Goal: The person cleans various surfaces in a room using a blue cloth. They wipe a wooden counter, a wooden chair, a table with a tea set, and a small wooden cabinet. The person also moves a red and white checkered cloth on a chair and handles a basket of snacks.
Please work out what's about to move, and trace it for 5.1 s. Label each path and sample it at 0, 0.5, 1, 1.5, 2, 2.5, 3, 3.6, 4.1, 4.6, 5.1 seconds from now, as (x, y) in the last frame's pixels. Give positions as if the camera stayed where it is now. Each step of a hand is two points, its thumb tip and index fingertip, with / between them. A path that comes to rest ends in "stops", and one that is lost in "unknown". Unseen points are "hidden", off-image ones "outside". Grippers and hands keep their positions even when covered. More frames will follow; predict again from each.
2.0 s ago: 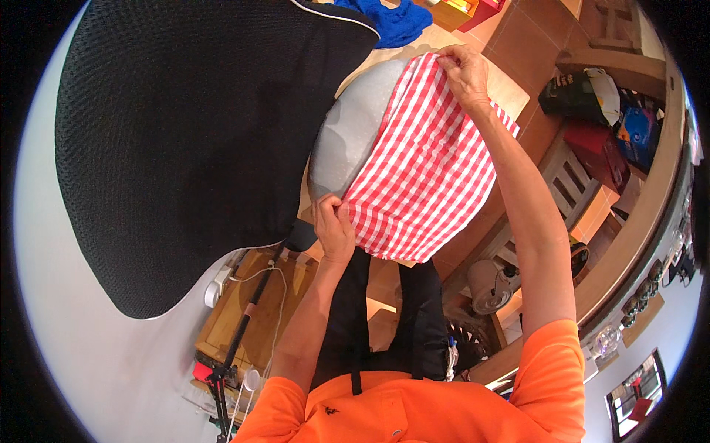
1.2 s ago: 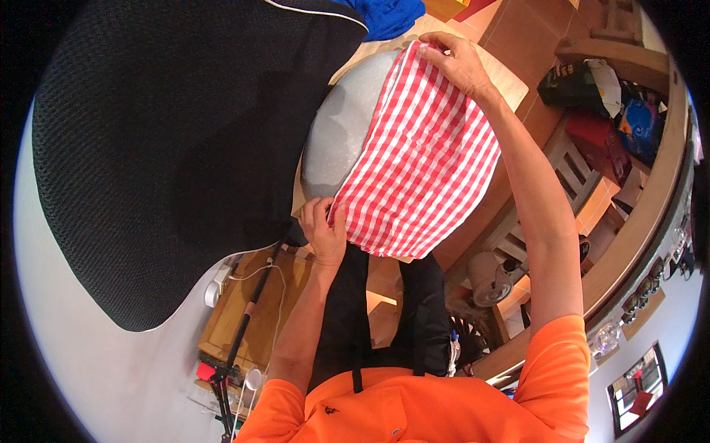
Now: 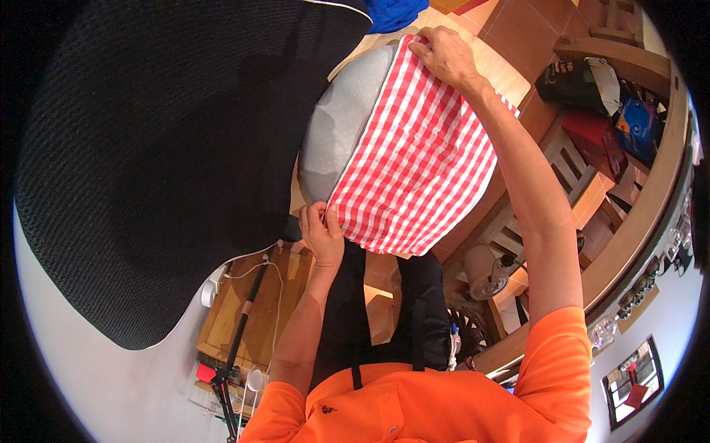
round grey seat cushion: (342, 122) (342, 122) (342, 122) (342, 122) (342, 122) (342, 122) (342, 122) (342, 122) (342, 122) (342, 122) (437, 147)
blue cleaning cloth: (394, 13) (394, 13) (394, 13) (394, 13) (394, 13) (394, 13) (394, 13) (394, 13) outside (593, 61) (483, 225)
left hand: (331, 207)/(324, 207) (327, 205)/(320, 201) (376, 222)/(343, 206) (381, 220)/(346, 203) (379, 217)/(346, 202) (357, 220)/(325, 202) (353, 223)/(320, 203) (306, 179)/(287, 169) (317, 175)/(295, 163) (368, 188)/(355, 154) (433, 214)/(449, 196)
right hand: (414, 43)/(420, 37) (416, 40)/(423, 35) (434, 77)/(427, 47) (438, 73)/(423, 49) (451, 56)/(433, 40) (468, 117)/(461, 84) (529, 123)/(530, 102) (514, 154)/(522, 140) (380, 39)/(347, 8) (579, 71)/(585, 59) (476, 230)/(483, 220)

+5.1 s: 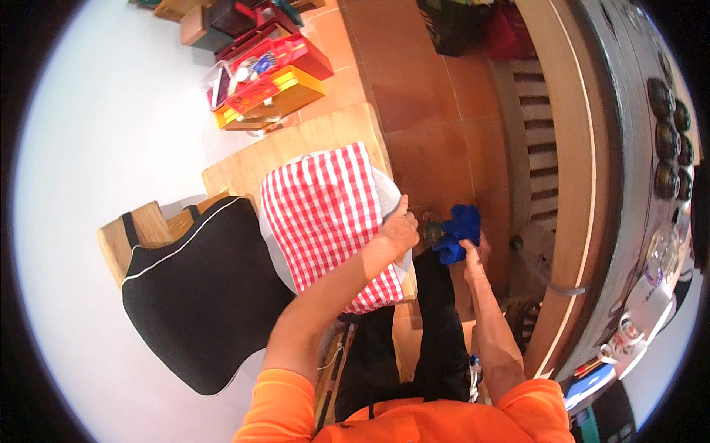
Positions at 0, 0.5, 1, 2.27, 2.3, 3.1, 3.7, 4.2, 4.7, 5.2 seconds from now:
red and white checkered cloth: (325, 219) (304, 216) (302, 220) (297, 219) (296, 219) (321, 218) (335, 227) stops
round grey seat cushion: (386, 197) (357, 218) (351, 214) (341, 207) (341, 207) (375, 197) (277, 266) stops
blue cleaning cloth: (457, 234) (354, 127) (382, 207) (393, 265) (396, 279) (407, 208) hidden hidden (423, 177) (371, 250)
left hand: (394, 260)/(406, 235) (381, 284)/(404, 259) (377, 287)/(398, 259) (375, 288)/(398, 259) (375, 287)/(397, 259) (395, 252)/(408, 232) (399, 335)/(405, 322) (393, 330)/(396, 319) (413, 336)/(415, 326) (335, 380)/(327, 370)
right hand: (461, 240)/(472, 222) (378, 162)/(360, 153) (394, 214)/(384, 208) (379, 273)/(372, 264) (385, 288)/(378, 279) (408, 240)/(401, 229) (398, 221)/(397, 214) (371, 138)/(374, 123) (430, 191)/(436, 176) (443, 287)/(442, 232)

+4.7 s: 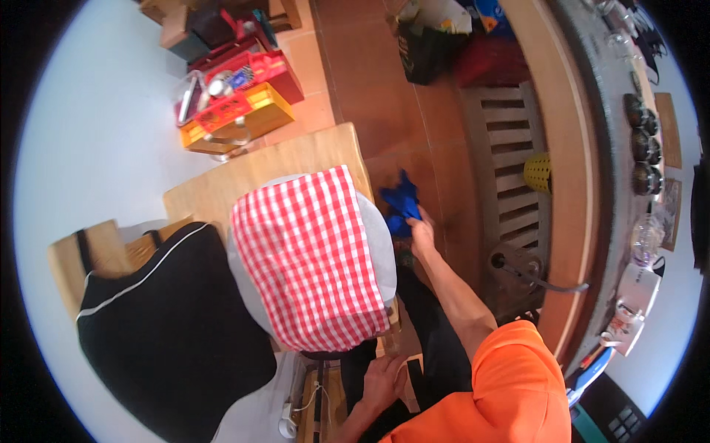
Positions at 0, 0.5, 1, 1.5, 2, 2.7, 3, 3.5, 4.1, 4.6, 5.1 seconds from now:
blue cleaning cloth: (401, 205) (412, 253) outside (157, 398) (77, 219) hidden (410, 389) (416, 363) stops
translucent plastic jug: (517, 268) (517, 268) (517, 268) (517, 268) (517, 268) (517, 268) (517, 268) (517, 268) (517, 275) (507, 281) (510, 280)
left hand: (404, 367)/(406, 357) (349, 427)/(340, 417) outside (175, 405)/(156, 407) (94, 250)/(71, 215) unknown
right hand: (407, 219)/(412, 204) (475, 305)/(476, 248) outside outside (356, 429)/(333, 422) (425, 404)/(413, 396) (471, 339)/(463, 336) (502, 300)/(491, 297) (516, 295)/(509, 290) (508, 305)/(503, 301) (505, 304)/(502, 300)

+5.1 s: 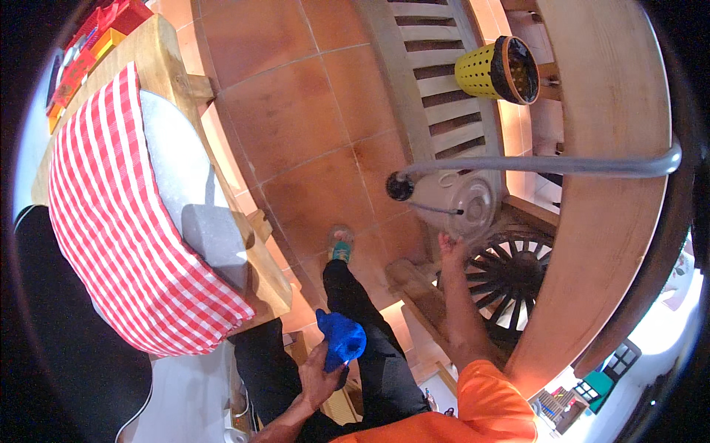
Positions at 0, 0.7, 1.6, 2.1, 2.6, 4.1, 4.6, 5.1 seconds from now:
blue cleaning cloth: (342, 338) (339, 336) (590, 24) hidden hidden hidden hidden hidden
right hand: (457, 236)/(452, 232) (451, 231)/(432, 232) (461, 417)/(447, 409) (555, 375)/(542, 360) unknown

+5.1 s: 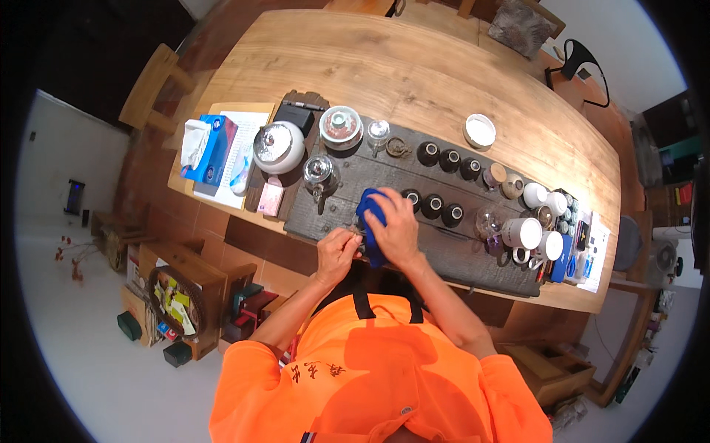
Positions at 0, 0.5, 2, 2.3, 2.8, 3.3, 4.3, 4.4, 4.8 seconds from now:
blue cleaning cloth: (373, 219) (375, 226) (456, 266) (439, 255) (454, 254) (433, 253) (445, 250) (435, 252) (362, 238)
small glass pitcher: (355, 240) (354, 245) (365, 169) stops
left hand: (357, 237)/(358, 238) (348, 235)/(350, 243) (367, 179)/(368, 187) (365, 177)/(366, 182) (361, 177)/(357, 176) (350, 197)/(340, 187) (367, 257)/(371, 252) (362, 261)/(365, 257) (344, 273)/(348, 268)
right hand: (369, 215)/(375, 197) (373, 236)/(375, 216) (451, 270)/(465, 255) (420, 266)/(432, 241) (448, 275)/(453, 252) (427, 271)/(428, 254) (438, 269)/(440, 249) (430, 272)/(429, 252) (364, 256)/(356, 242)

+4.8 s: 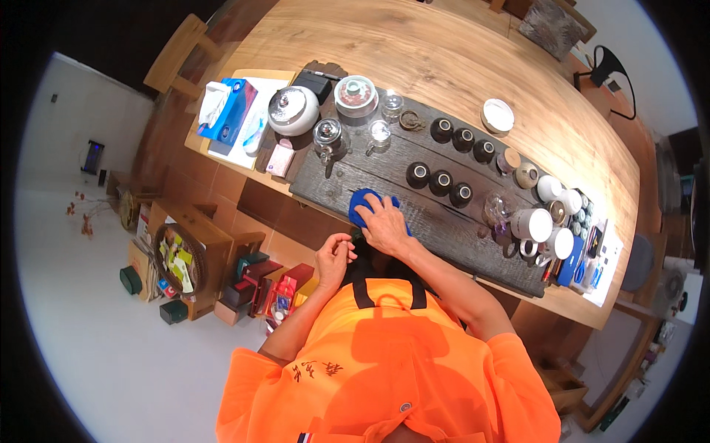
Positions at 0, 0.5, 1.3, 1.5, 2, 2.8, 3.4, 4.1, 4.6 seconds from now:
blue cleaning cloth: (367, 207) (359, 204) (366, 207) (311, 187) (341, 218) (235, 223) (213, 212) (216, 206) (171, 188)
round woven snack basket: (177, 258) (177, 258) (177, 258) (177, 258) (177, 258) (177, 258) (184, 259) (173, 288) (176, 273)
left hand: (345, 241)/(349, 237) (322, 242)/(327, 238) (313, 227)/(318, 224) (306, 226)/(310, 222) (302, 241)/(306, 238) (243, 254)/(246, 251) (224, 281)/(224, 278) (219, 332)/(221, 327) (226, 314)/(226, 310)
right hand: (367, 226)/(361, 210) (361, 209)/(359, 195) (369, 221)/(360, 203) (315, 200)/(305, 188) (343, 220)/(337, 202) (228, 212)/(225, 201) (203, 203)/(208, 195) (206, 199)/(212, 192) (164, 190)/(165, 184)

